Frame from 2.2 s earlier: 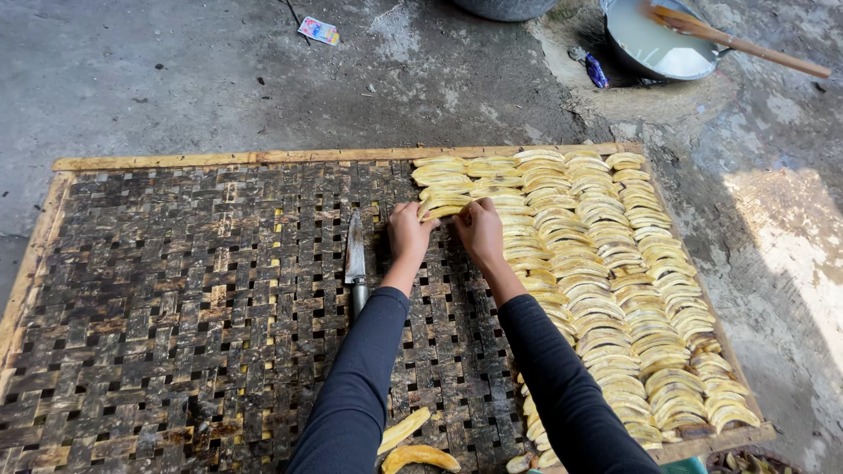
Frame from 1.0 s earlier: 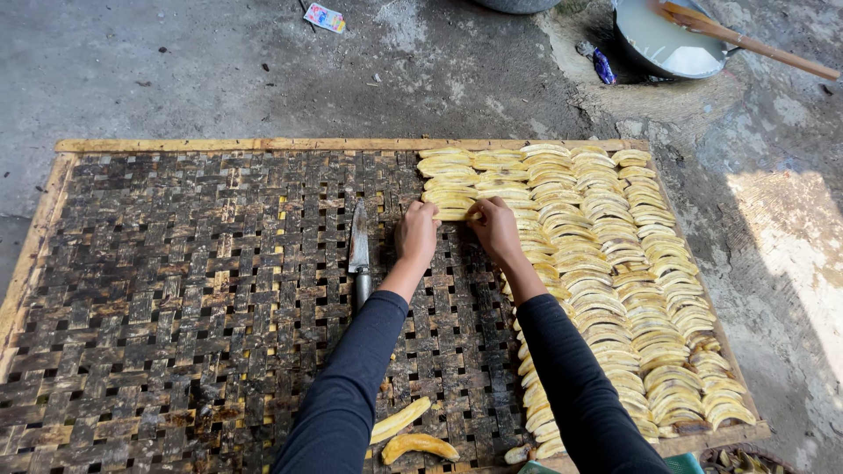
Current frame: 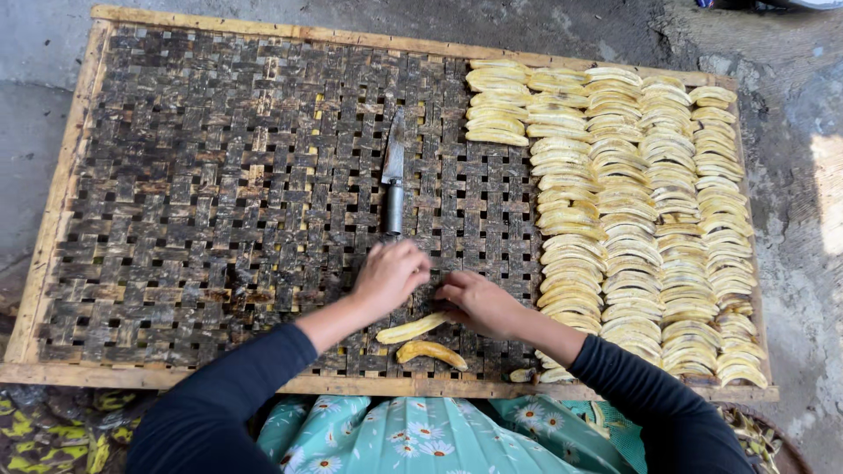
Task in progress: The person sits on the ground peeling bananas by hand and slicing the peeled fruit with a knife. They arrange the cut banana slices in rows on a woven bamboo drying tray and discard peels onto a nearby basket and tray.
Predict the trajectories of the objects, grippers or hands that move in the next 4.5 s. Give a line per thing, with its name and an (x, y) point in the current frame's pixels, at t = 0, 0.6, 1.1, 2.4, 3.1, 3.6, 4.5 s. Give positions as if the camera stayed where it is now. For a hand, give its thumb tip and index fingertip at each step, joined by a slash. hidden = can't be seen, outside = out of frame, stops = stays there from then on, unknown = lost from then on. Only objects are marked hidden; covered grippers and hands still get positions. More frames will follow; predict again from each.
pale banana slice: (411, 329) (436, 332) (459, 223) (500, 150) stops
golden banana slice: (431, 350) (431, 350) (431, 350) (431, 350) (446, 308) (479, 225) (503, 162)
left hand: (430, 277)/(428, 269) (432, 337)/(434, 322) (461, 217)/(453, 212) (464, 236)/(467, 225) (426, 321)/(433, 305) (490, 235)/(494, 218) (478, 170)/(482, 158)
right hand: (450, 321)/(439, 300) (436, 289)/(436, 282) (482, 226)/(472, 219) (480, 253)/(479, 236) (457, 323)/(454, 302) (472, 239)/(481, 223) (509, 165)/(519, 149)

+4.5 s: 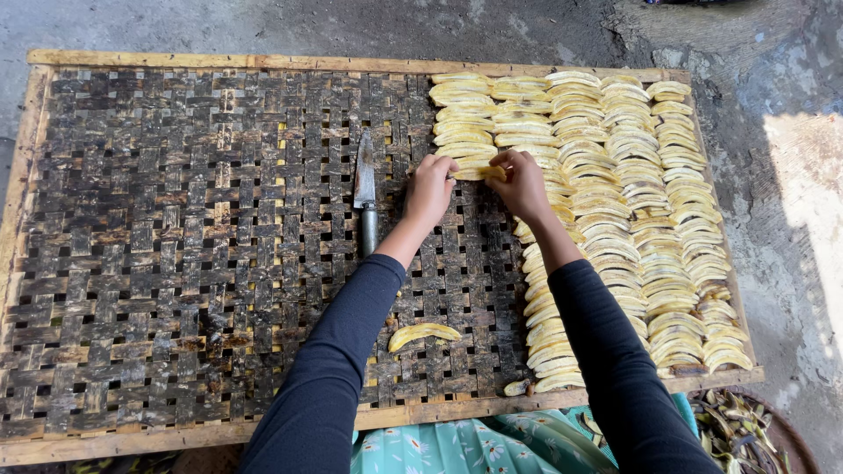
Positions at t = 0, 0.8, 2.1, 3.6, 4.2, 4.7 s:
kitchen knife: (365, 191) (365, 191) (365, 191) (372, 172) (520, 203) (630, 336)
curved yellow banana slice: (423, 333) (423, 333) (470, 186) stops
left hand: (452, 182)/(455, 169) (308, 102)/(279, 64) (460, 188)/(454, 175) (248, 254)/(241, 235) outside (125, 473)/(137, 472)
right hand: (482, 175)/(490, 158) (449, 294)/(447, 275) (487, 184)/(489, 176) (355, 207)/(384, 168) (512, 217)/(513, 213) unknown

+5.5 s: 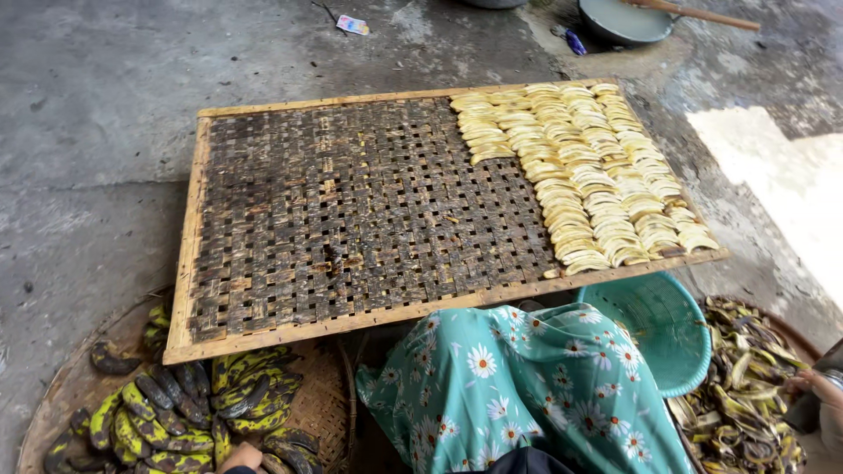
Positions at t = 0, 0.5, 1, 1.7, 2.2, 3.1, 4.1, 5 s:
kitchen knife: (822, 375) outside (824, 424) (777, 465) outside outside (704, 421) (725, 416)
bunch of dark bananas: (270, 461) hidden hidden (591, 334) (686, 448) (658, 450) outside outside
single banana: (245, 473) hidden hidden hidden hidden hidden (670, 419) (728, 398)
left hand: (249, 437)/(248, 451) (268, 430)/(267, 433) (305, 415)/(306, 405) (545, 368)/(573, 353) (667, 469)/(681, 468) outside (691, 391)/(687, 398) (709, 392)/(735, 384)
right hand: (802, 362)/(798, 368) (807, 370)/(816, 372) (792, 440)/(802, 436) outside outside outside (688, 444)/(692, 452) (739, 428)/(764, 406)

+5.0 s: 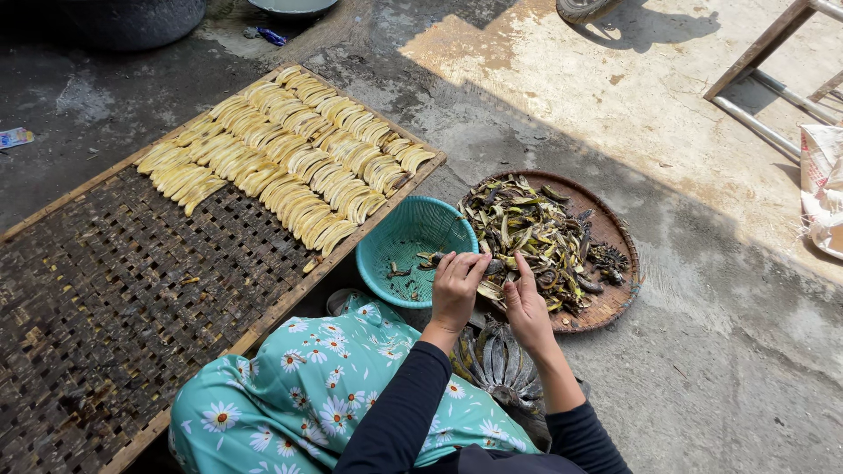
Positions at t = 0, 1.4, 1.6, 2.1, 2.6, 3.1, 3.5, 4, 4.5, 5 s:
kitchen knife: (516, 274) (524, 269) (549, 247) (476, 242) (473, 253) (494, 240) (482, 247) (565, 214) (508, 233) (508, 229)
single banana: (493, 266) (464, 255) (448, 252) (461, 268) (456, 264) (476, 270) (465, 267) (458, 258) (468, 256) (472, 259)
left hand: (479, 272)/(487, 254) (445, 256)/(444, 235) (421, 248)/(430, 233) (442, 249)/(448, 241) (441, 247)/(444, 238) (486, 280)/(473, 256) (483, 267)/(473, 256) (476, 269)/(470, 256) (481, 262)/(478, 251) (480, 259)/(477, 248)
right hand: (510, 283)/(520, 253) (532, 252)/(518, 270) (550, 235)/(544, 249) (472, 276)/(471, 272) (477, 277)/(473, 272) (501, 269)/(498, 267) (494, 277)/(482, 268) (555, 225)/(560, 218) (486, 246)/(483, 243) (493, 246)/(493, 247)

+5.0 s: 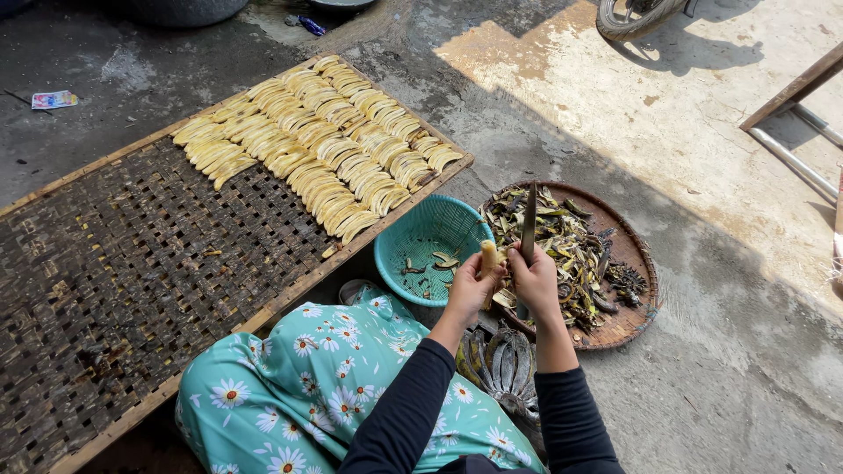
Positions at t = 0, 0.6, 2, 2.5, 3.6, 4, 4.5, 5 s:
kitchen knife: (528, 237) (551, 259) (454, 295) (462, 286) (441, 209) (475, 242) (468, 250) (473, 258)
single banana: (489, 263) (493, 269) (443, 271) (455, 276) (336, 250) (336, 258) (328, 254) (299, 242)
left hand: (497, 264)/(494, 252) (490, 266)/(483, 247) (417, 239)/(432, 239) (433, 246)/(448, 248) (338, 258)/(333, 243) (334, 258)/(327, 247) (337, 255)/(325, 245) (303, 220)/(298, 222)
right hand: (511, 252)/(511, 253) (526, 260)/(519, 252) (462, 301)/(456, 274) (466, 293)/(458, 265) (444, 226)/(461, 202) (477, 260)/(494, 240) (471, 266)/(485, 248) (479, 271)/(493, 251)

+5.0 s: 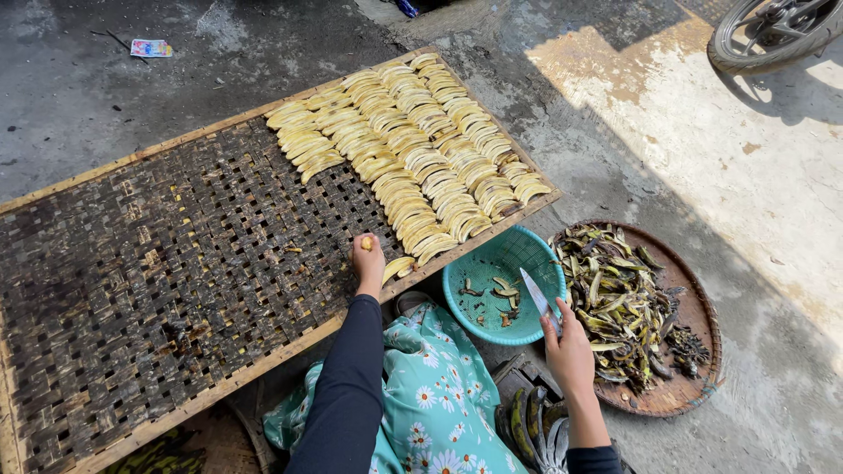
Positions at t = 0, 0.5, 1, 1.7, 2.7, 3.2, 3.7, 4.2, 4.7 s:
kitchen knife: (540, 302) (573, 328) (596, 347) (620, 468) (594, 452) (600, 455) (606, 459) outside outside
bunch of dark bananas: (537, 429) (537, 429) (537, 429) (537, 429) (536, 421) (535, 416) (545, 421) (545, 435) (554, 452)
single banana: (367, 245) (372, 245) (383, 255) (367, 269) (375, 256) stops
dark unpeeled banana: hidden hidden hidden hidden (582, 450) (572, 437) (593, 457) (604, 473) (631, 440)
left hand: (374, 224)/(369, 224) (365, 226)/(369, 232) (369, 249)/(365, 245) (418, 239)/(415, 227) (545, 460)/(548, 441) (544, 466)/(546, 439) (548, 462)/(545, 436) (579, 393)/(580, 395) (613, 406)/(632, 404)
right hand: (544, 318)/(561, 299) (575, 346)/(595, 329) (599, 366)/(621, 352) (603, 425)/(614, 429) (549, 460)/(572, 437) (561, 464)/(586, 456) (572, 466)/(575, 465) outside (651, 461)/(619, 461)

